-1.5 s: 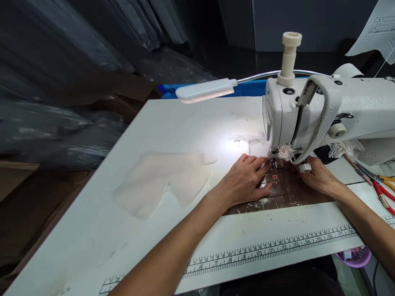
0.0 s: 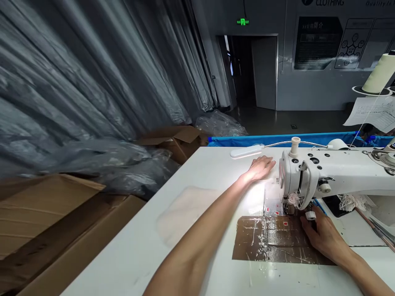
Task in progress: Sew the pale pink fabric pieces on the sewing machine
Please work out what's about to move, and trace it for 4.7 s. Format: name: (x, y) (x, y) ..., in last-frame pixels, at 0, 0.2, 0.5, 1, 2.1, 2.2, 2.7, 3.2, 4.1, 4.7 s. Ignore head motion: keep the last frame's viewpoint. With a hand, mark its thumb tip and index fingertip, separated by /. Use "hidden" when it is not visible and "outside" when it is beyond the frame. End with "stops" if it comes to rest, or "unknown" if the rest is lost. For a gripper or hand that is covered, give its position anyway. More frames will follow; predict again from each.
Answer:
sheer pale pink fabric piece: (184, 210) (184, 210) (184, 210) (184, 210) (200, 210) (203, 208) (202, 212) (284, 272) (279, 235) (279, 234)
right hand: (303, 217)/(303, 224) (303, 217)/(301, 223) (303, 216)/(298, 217) (303, 216)/(299, 217) (301, 223)/(295, 219) (301, 222)/(296, 219) (300, 222)/(296, 219) (273, 264)/(274, 264) (290, 218)/(295, 225) (294, 215)/(293, 222)

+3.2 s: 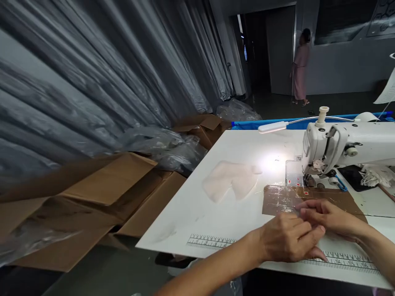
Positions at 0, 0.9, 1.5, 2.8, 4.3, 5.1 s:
sheer pale pink fabric piece: (304, 224) (302, 196) (302, 195) (302, 196) stops
left hand: (322, 253)/(325, 230) (293, 182)/(288, 184) (289, 174)/(279, 178) (291, 192)/(294, 187) (291, 194)/(280, 176) (293, 190)/(281, 176)
right hand: (296, 213)/(296, 216) (312, 182)/(314, 191) (315, 179)/(313, 189) (300, 194)/(303, 193) (309, 202)/(300, 195) (317, 199)/(303, 195)

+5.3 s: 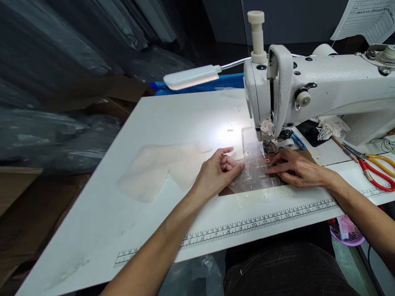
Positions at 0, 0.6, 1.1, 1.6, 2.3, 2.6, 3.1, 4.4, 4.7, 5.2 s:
sheer pale pink fabric piece: (255, 173) (260, 170) (261, 166) (261, 165) (261, 165) (261, 165) (263, 162) (257, 152) (260, 154) (259, 156)
left hand: (247, 164)/(235, 150) (258, 168)/(260, 164) (262, 160)/(263, 151) (261, 163)/(265, 151) (262, 163)/(266, 152) (262, 164)/(265, 152) (262, 167)/(266, 162) (250, 145)/(251, 137) (263, 173)/(268, 168) (261, 171)/(265, 172)
right hand: (278, 173)/(263, 175) (279, 175)/(263, 178) (275, 169)/(262, 165) (274, 169)/(262, 166) (275, 169)/(261, 166) (275, 168)/(262, 166) (276, 167)/(264, 167) (285, 152)/(274, 151) (283, 155)/(273, 154) (276, 169)/(263, 165)

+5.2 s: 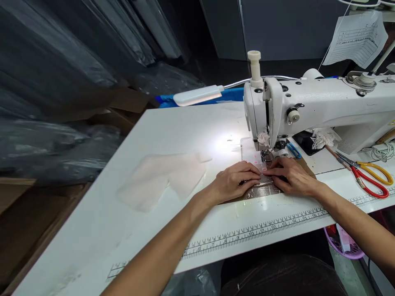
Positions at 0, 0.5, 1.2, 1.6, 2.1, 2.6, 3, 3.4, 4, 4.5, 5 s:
sheer pale pink fabric piece: (257, 164) (256, 165) (256, 162) (253, 157) (252, 155) (249, 149) (247, 147) (245, 145) (244, 145) (242, 143) (247, 144)
left hand: (258, 179)/(263, 180) (257, 176)/(260, 179) (260, 181)/(262, 181) (262, 186)/(259, 183) (259, 183)/(262, 176) (258, 179)/(262, 168) (259, 178)/(260, 164) (261, 177)/(259, 160) (261, 177)/(259, 160) (259, 172)/(260, 151) (253, 148)/(255, 143)
right hand: (273, 177)/(261, 174) (273, 175)/(261, 171) (273, 174)/(260, 170) (271, 175)/(260, 171) (270, 171)/(258, 165) (270, 171)/(261, 166) (272, 170)/(262, 164) (273, 164)/(270, 167) (275, 154)/(277, 165) (279, 161)/(274, 166) (277, 164)/(268, 159)

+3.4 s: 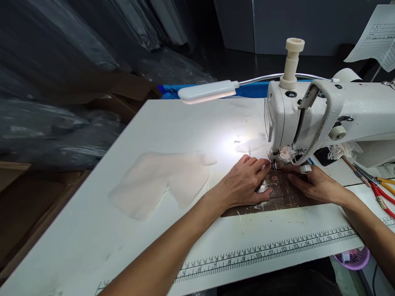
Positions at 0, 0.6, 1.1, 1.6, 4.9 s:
left hand: (273, 188)/(270, 168) (272, 188)/(270, 167) (271, 182)/(273, 158) (265, 154)/(267, 149) (131, 163)/(144, 163)
right hand: (288, 176)/(283, 176) (290, 164)/(290, 174) (293, 171)/(287, 176) (291, 174)/(281, 167) (232, 255)/(158, 273)

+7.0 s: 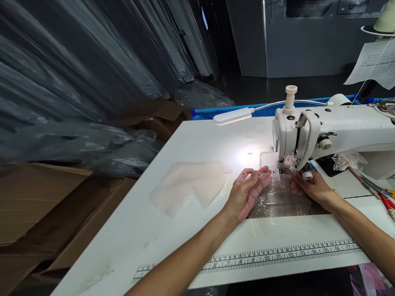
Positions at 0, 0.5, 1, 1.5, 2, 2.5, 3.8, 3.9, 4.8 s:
sheer pale pink fabric piece: (279, 193) (273, 195) (288, 195) (285, 195) (281, 196) (268, 196) (271, 194) (271, 194) (276, 196)
left hand: (263, 171)/(253, 175) (260, 175)/(257, 168) (279, 212)/(282, 188) (279, 212)/(282, 187) (270, 213)/(274, 199) (268, 200)/(264, 180) (272, 189)/(260, 175) (271, 190)/(260, 175) (273, 188)/(273, 185)

